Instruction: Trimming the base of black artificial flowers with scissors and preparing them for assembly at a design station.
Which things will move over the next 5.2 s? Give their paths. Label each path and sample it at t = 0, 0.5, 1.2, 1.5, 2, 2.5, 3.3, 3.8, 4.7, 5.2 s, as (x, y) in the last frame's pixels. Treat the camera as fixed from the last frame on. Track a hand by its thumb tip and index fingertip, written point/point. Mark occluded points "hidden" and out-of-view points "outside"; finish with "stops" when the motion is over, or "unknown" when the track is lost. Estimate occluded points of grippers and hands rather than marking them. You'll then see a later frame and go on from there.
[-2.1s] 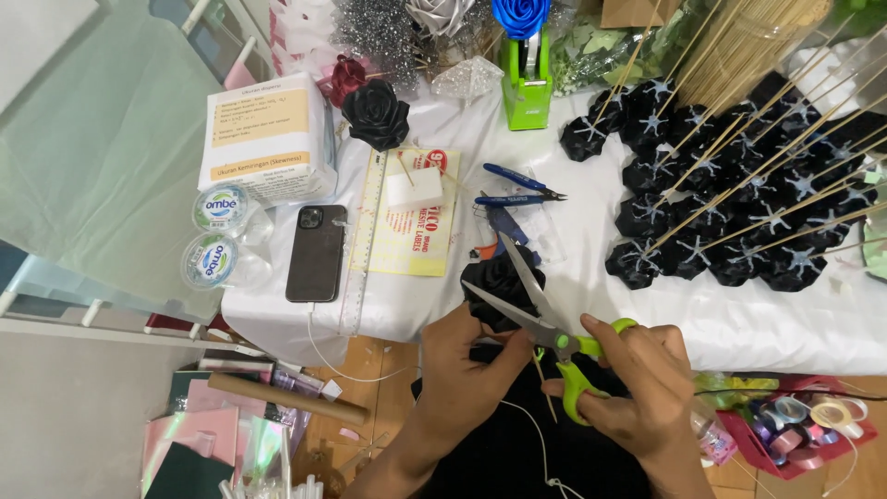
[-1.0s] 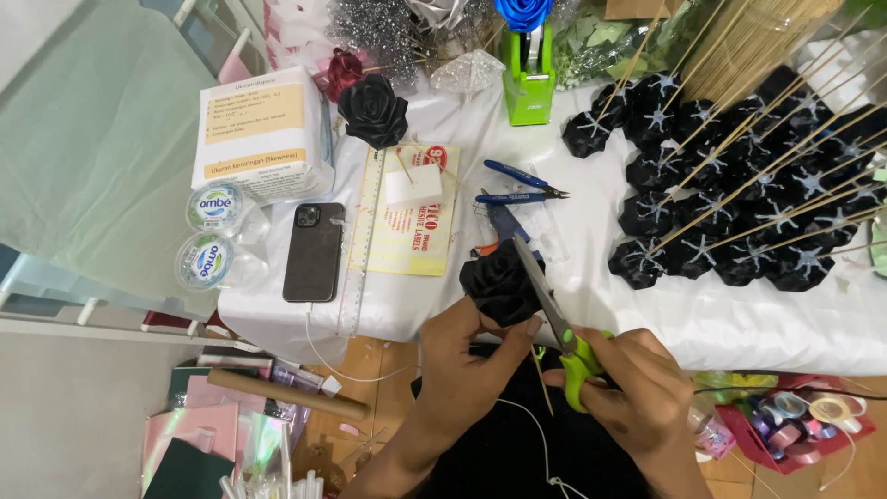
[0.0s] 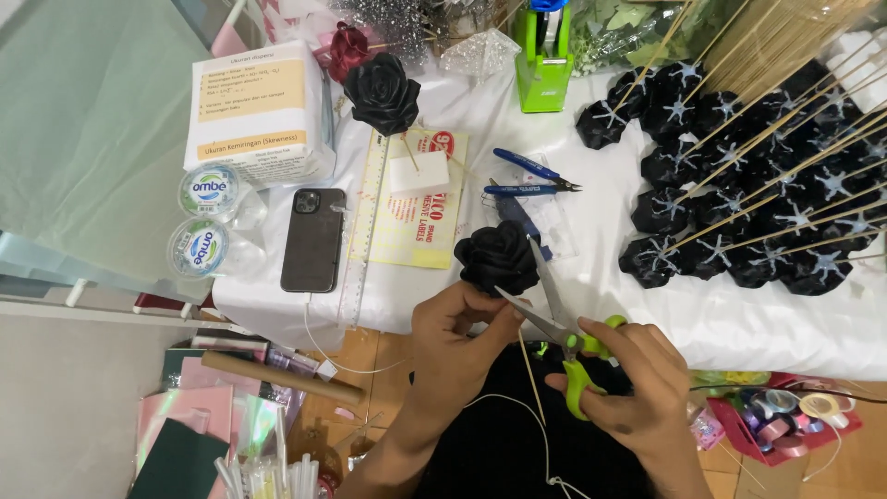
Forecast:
green-handled scissors: (571, 340) (569, 333) (569, 339) (590, 336) (582, 339) (580, 350) (582, 356) (583, 357) (587, 349) (618, 356)
black rose on a stick: (496, 259) (504, 269) (495, 269) (508, 269) (518, 276) (518, 284) (519, 289) (522, 292) (528, 295) (510, 276)
left hand: (519, 308)/(507, 317) (532, 323)/(513, 333) (530, 318)/(513, 326) (539, 321)/(512, 334) (547, 334)/(521, 344) (546, 333)/(532, 348) (549, 335)/(529, 356) (545, 334)/(525, 358) (551, 335)/(534, 352) (534, 327)/(519, 335)
right hand: (547, 371)/(584, 319) (541, 365)/(586, 314) (555, 371)/(587, 326) (567, 354)/(608, 317) (560, 365)/(608, 316) (557, 387)/(598, 331) (560, 403)/(595, 344) (560, 402)/(600, 343) (560, 390)/(603, 338) (574, 403)/(616, 333)

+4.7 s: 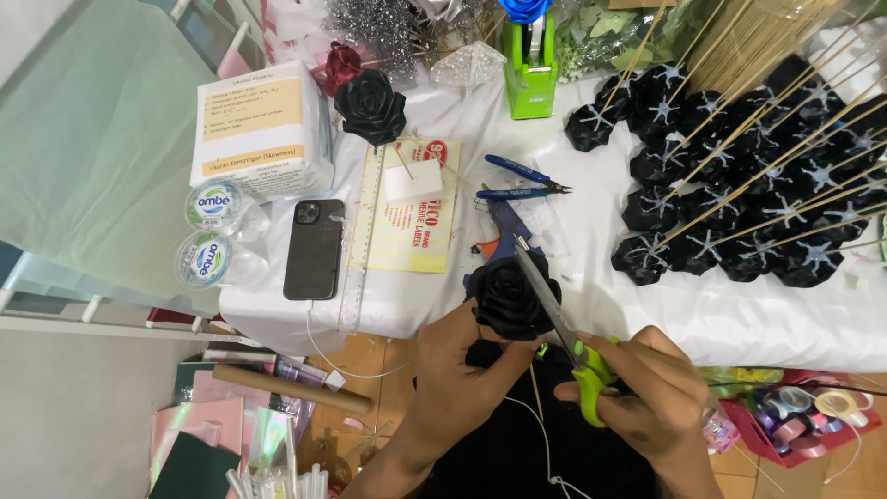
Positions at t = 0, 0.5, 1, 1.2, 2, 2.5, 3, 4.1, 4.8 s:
green-handled scissors: (575, 347) (605, 353) (577, 351) (584, 355) (576, 352) (578, 335) (571, 341) (565, 347) (617, 349)
black rose on a stick: (513, 294) (496, 277) (482, 272) (477, 272) (492, 270) (513, 279) stops
left hand: (535, 332)/(519, 349) (520, 325)/(506, 333) (510, 320)/(490, 332) (507, 320)/(484, 331) (523, 326)/(498, 338) (534, 334)/(513, 349) (533, 338)/(516, 349) (535, 335)/(508, 357) (535, 328)/(499, 352)
right hand: (550, 387)/(590, 334) (564, 399)/(603, 329) (555, 377)/(594, 327) (561, 380)/(599, 332) (601, 346)/(608, 325) (599, 340)/(610, 311) (577, 349)/(605, 315) (552, 376)/(594, 330) (570, 378)/(617, 333)

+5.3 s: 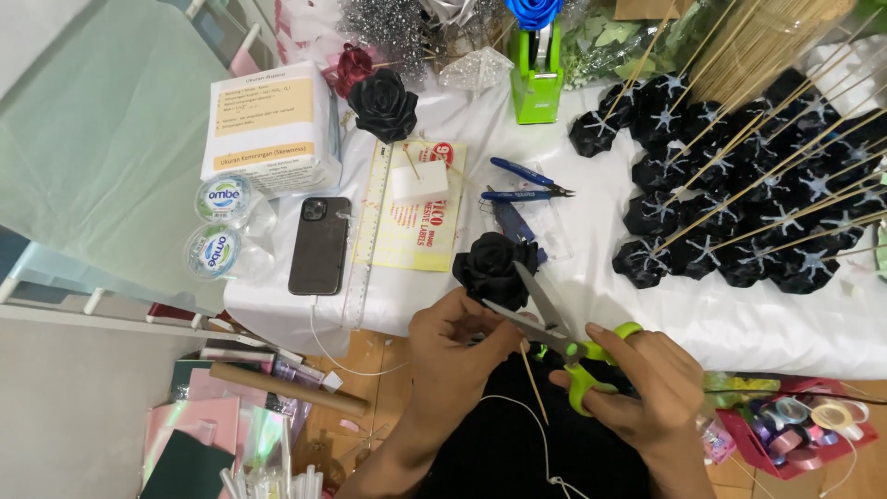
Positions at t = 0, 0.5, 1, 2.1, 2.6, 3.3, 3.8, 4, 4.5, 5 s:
green-handled scissors: (571, 349) (569, 342) (562, 341) (567, 279) (401, 245) (379, 240) stops
black rose on a stick: (496, 270) (499, 273) (499, 276) (367, 234) (312, 271) (389, 344) (483, 366) (531, 358) (591, 345) (579, 308)
left hand: (529, 324)/(514, 323) (523, 325)/(508, 326) (522, 328)/(508, 329) (377, 281)/(381, 290) (311, 306)/(316, 312) (358, 330)/(371, 330) (430, 341)/(440, 340) (457, 330)/(472, 332) (537, 340)/(540, 323) (544, 323)/(554, 322)
right hand: (552, 368)/(596, 329) (551, 362)/(592, 323) (554, 357)/(592, 322) (566, 339)/(589, 285) (416, 298)/(427, 249) (375, 397)/(360, 281) (447, 404)/(452, 320) (484, 404)/(505, 313) (550, 378)/(586, 318) (588, 361)/(609, 291)

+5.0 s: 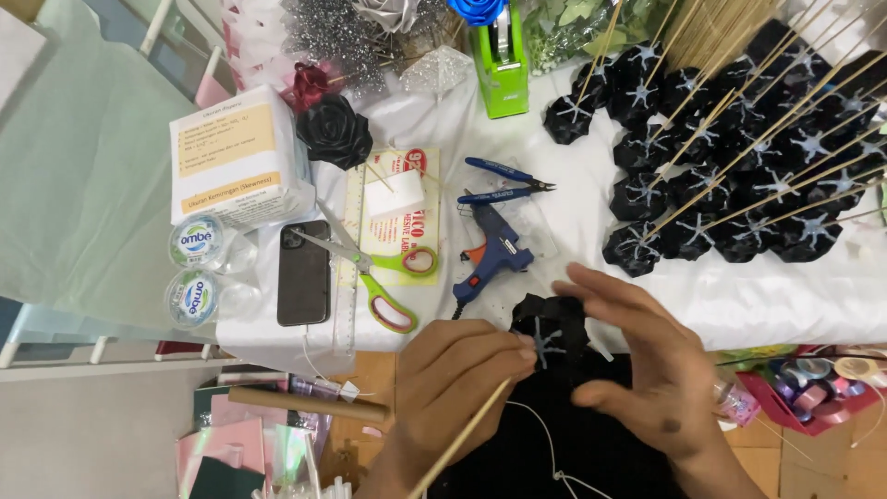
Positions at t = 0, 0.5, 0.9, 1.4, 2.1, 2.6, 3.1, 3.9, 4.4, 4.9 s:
black rose on a stick: (554, 340) (540, 301) (538, 316) (541, 307) (533, 314) (534, 320) (536, 314) (627, 362) (607, 400) (590, 311)
left hand: (519, 361)/(531, 356) (526, 326)/(521, 316) (504, 322)/(506, 318) (516, 327)/(517, 321) (522, 342)/(511, 330) (534, 348)/(520, 339) (521, 336)/(518, 331) (588, 375)/(592, 378) (592, 378)/(601, 354) (582, 343)/(572, 354)
right hand: (577, 383)/(590, 307) (538, 343)/(547, 308) (564, 355)/(573, 312) (529, 341)/(533, 325) (529, 353)/(536, 345) (544, 354)/(556, 364) (588, 350)/(581, 344) (594, 408)/(649, 382) (680, 472)/(735, 464) (626, 350)/(647, 349)

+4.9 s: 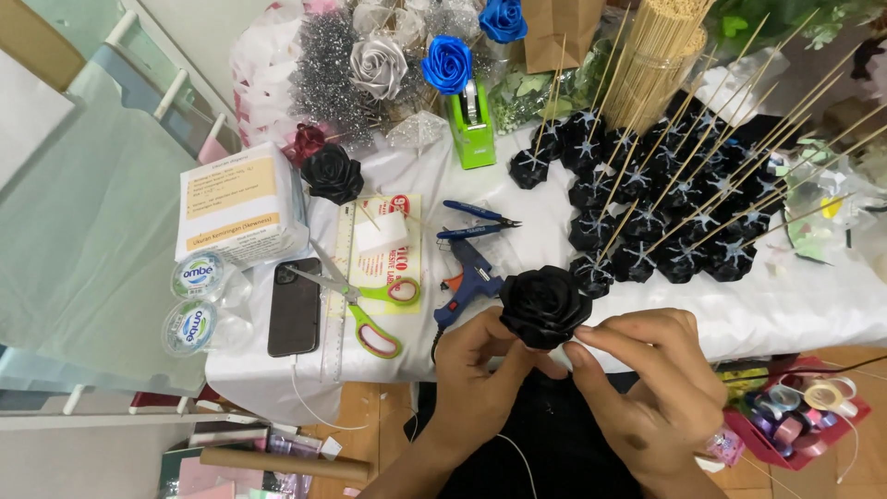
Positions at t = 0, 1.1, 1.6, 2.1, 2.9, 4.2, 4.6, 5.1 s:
black rose on a stick: (543, 306) (585, 371) (599, 355) (603, 350) (514, 362) (273, 281) (246, 287) (348, 287)
black rose on a stick: (333, 173) (333, 173) (333, 173) (333, 173) (333, 173) (382, 196) (386, 184) (387, 185)
left hand: (539, 335)/(532, 345) (549, 364)/(558, 359) (571, 354)/(568, 357) (564, 338)/(562, 345) (488, 332)/(502, 334) (324, 259)/(329, 245) (297, 260)/(301, 249) (342, 287)/(351, 288)
right hand: (573, 336)/(588, 331) (627, 427)/(589, 269) (721, 378)/(667, 246) (746, 316)/(663, 244) (490, 378)/(474, 319) (372, 258)/(397, 228) (365, 259)/(377, 219) (395, 263)/(371, 241)

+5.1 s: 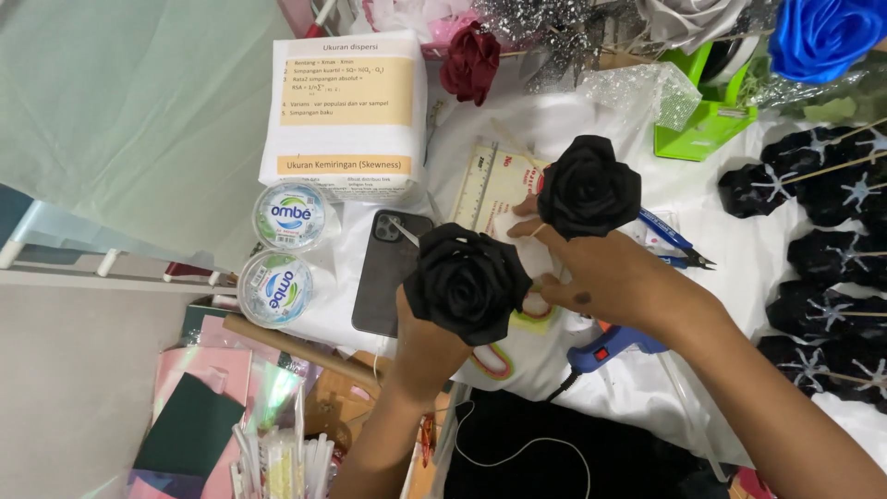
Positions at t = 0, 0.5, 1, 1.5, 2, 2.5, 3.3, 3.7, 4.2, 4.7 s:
black rose on a stick: (467, 283) (483, 268) (480, 243) (478, 229) (470, 208) (400, 218) (439, 62) (464, 54) (422, 16) (326, 58)
black rose on a stick: (589, 187) (578, 200) (579, 193) (574, 196) (574, 186) (496, 200) (503, 143) (526, 140) (465, 87) (407, 72)
white foam block: (532, 252) (549, 264) (547, 262) (537, 262) (530, 254) (549, 242) (509, 182) (498, 188) (496, 164) (460, 161)
left hand: (458, 279)/(472, 287) (483, 276)/(475, 298) (465, 273)/(453, 301) (470, 269)/(454, 285) (511, 257)/(483, 281) (473, 253)/(485, 255) (462, 163)/(465, 167) (474, 171)/(490, 131) (490, 185)/(473, 141) (472, 179)/(447, 198)
right hand: (543, 280)/(515, 236) (554, 286)/(508, 229) (532, 284)/(506, 222) (533, 284)/(525, 255) (526, 285)/(514, 221) (627, 356)/(636, 289) (694, 408)/(686, 332) (693, 415)/(688, 338) (691, 416)/(683, 337) (697, 423)/(690, 342)

